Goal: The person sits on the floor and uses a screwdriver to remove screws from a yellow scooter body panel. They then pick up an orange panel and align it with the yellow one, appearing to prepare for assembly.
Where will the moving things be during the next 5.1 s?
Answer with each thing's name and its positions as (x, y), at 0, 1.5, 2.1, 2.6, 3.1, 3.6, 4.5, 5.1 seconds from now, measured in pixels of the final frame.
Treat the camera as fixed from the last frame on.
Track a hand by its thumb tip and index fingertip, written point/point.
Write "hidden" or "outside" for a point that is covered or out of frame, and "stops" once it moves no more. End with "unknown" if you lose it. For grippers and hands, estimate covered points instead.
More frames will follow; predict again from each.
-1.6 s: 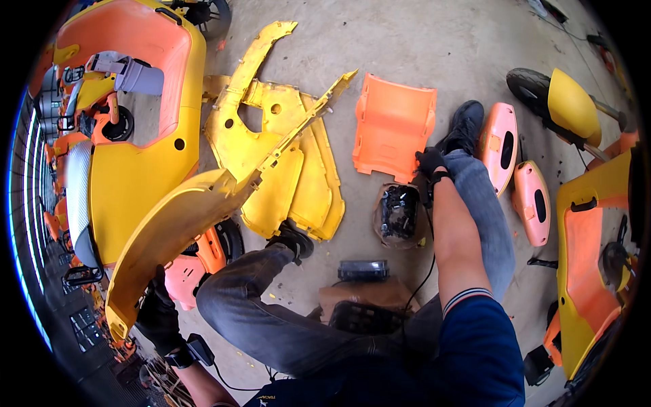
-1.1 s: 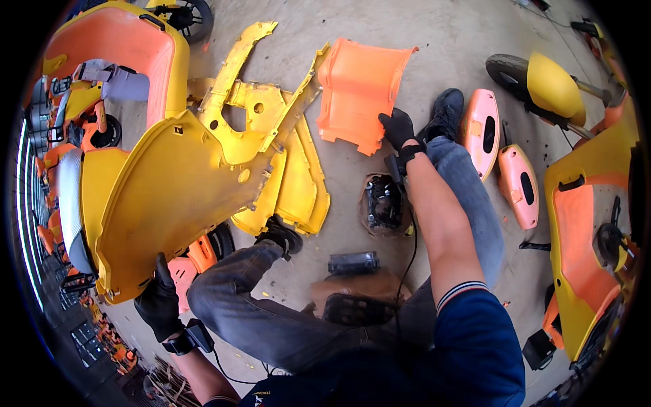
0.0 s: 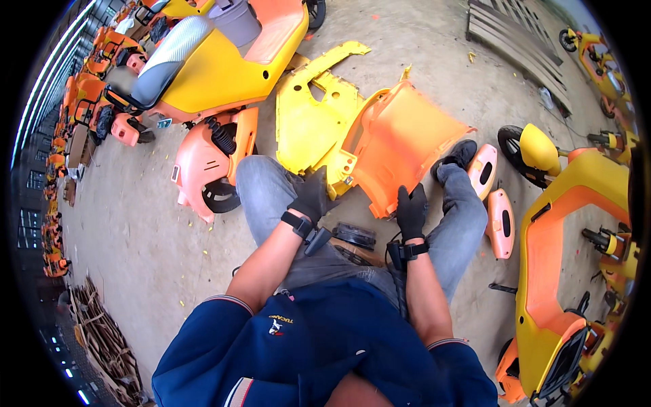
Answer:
large yellow scooter side panel: (351, 142) (360, 167) (359, 166) (355, 167) (361, 170) (366, 168) stops
curved orange plastic panel: (407, 144) (402, 186) (402, 191) (399, 193) (414, 181) (447, 154) (424, 196) (420, 198)
left hand: (329, 166)/(340, 166) (358, 172)/(353, 170) (349, 172)/(343, 170) (346, 172)/(345, 172) (353, 174)/(355, 167) (362, 175)/(362, 167) (366, 178)/(364, 170) (368, 177)/(366, 171)
right hand: (404, 189)/(407, 182) (409, 204)/(415, 207) (410, 201)/(414, 207) (415, 206)/(418, 210) (431, 200)/(431, 201) (438, 194)/(428, 183) (412, 214)/(403, 210) (412, 209)/(399, 205)

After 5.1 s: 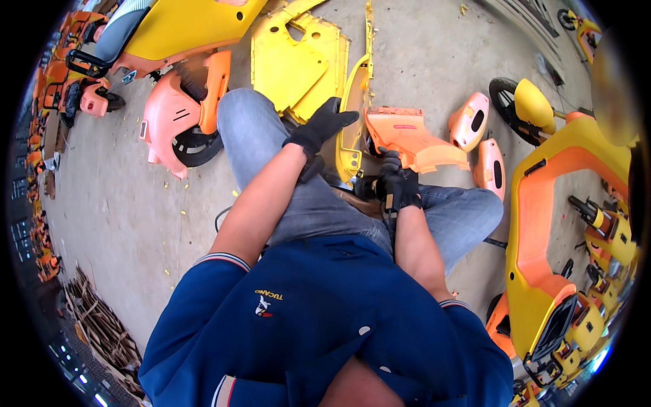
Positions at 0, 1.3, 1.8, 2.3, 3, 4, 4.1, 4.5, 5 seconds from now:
curved orange plastic panel: (412, 140) (399, 131) (399, 105) (397, 105) (397, 105) (405, 95) (401, 94) (397, 83) (394, 72)
left hand: (356, 115)/(353, 108) (361, 120)/(355, 111) (354, 119)/(350, 110) (349, 120)/(345, 111) (343, 123)/(339, 113) (358, 122)/(352, 103) stops
right hand: (402, 152)/(389, 146) (383, 141)/(378, 142) (390, 131)/(384, 128) (400, 146)/(395, 150) (404, 140)/(404, 144) (426, 99)/(421, 100) (423, 98)/(418, 98) (415, 86)/(409, 87) (404, 69)/(402, 72)

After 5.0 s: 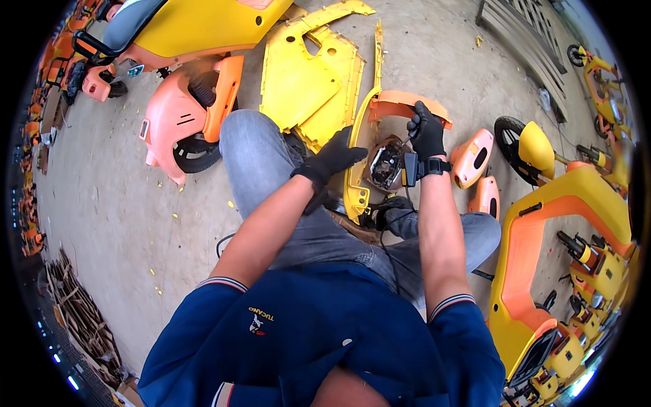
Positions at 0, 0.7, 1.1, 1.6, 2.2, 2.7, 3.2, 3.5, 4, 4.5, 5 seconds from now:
large yellow scooter side panel: (362, 137) (363, 137) (363, 137) (359, 137) (352, 146) (351, 147) (348, 148) (347, 147) (368, 115) (392, 114) (406, 106)
curved orange plastic panel: (409, 106) (409, 106) (411, 103) (406, 103) (395, 102) (391, 103) (391, 100) (391, 99) (367, 35) (369, 25) (369, 21)
left hand: (364, 153)/(358, 132) (363, 155)/(358, 132) (362, 156)/(357, 132) (359, 151)/(350, 124) (358, 118)/(347, 92) (352, 113)/(351, 95) (351, 103)/(346, 100) (352, 98)/(346, 97) (328, 63)/(326, 65) (329, 64)/(327, 61) (331, 65)/(332, 60)
right hand: (419, 103)/(417, 106) (421, 105)/(418, 110) (424, 97)/(421, 100) (417, 98)/(414, 101) (396, 96)/(394, 102) (389, 95)/(386, 101) (389, 104)/(382, 108) (381, 147)/(376, 148) (424, 142)/(409, 140) (435, 142)/(430, 131) (439, 150)/(440, 137)

